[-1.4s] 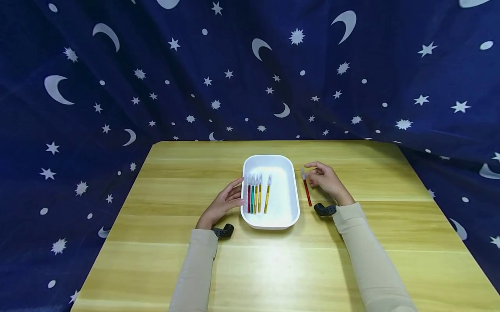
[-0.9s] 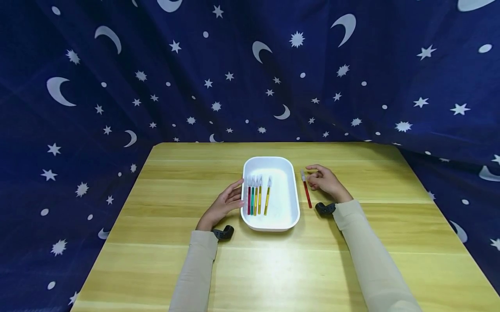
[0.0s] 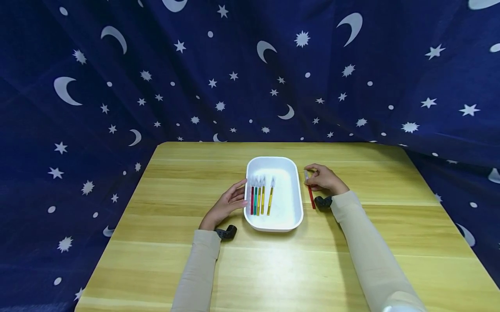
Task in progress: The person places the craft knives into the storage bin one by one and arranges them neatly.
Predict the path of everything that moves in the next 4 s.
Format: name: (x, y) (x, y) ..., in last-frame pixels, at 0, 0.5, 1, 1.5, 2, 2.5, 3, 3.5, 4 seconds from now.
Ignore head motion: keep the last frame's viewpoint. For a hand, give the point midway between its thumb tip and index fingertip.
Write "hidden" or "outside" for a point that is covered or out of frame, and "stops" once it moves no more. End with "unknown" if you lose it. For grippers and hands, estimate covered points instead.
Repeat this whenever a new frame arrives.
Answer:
red craft knife with clear cap: (310, 191) (309, 193) (310, 191) (308, 188) (299, 188) (291, 189) (285, 190) (280, 192) (278, 195)
right hand: (312, 176) (311, 179) (313, 175) (311, 170) (303, 170) (293, 172) (289, 173) (284, 176) (282, 180)

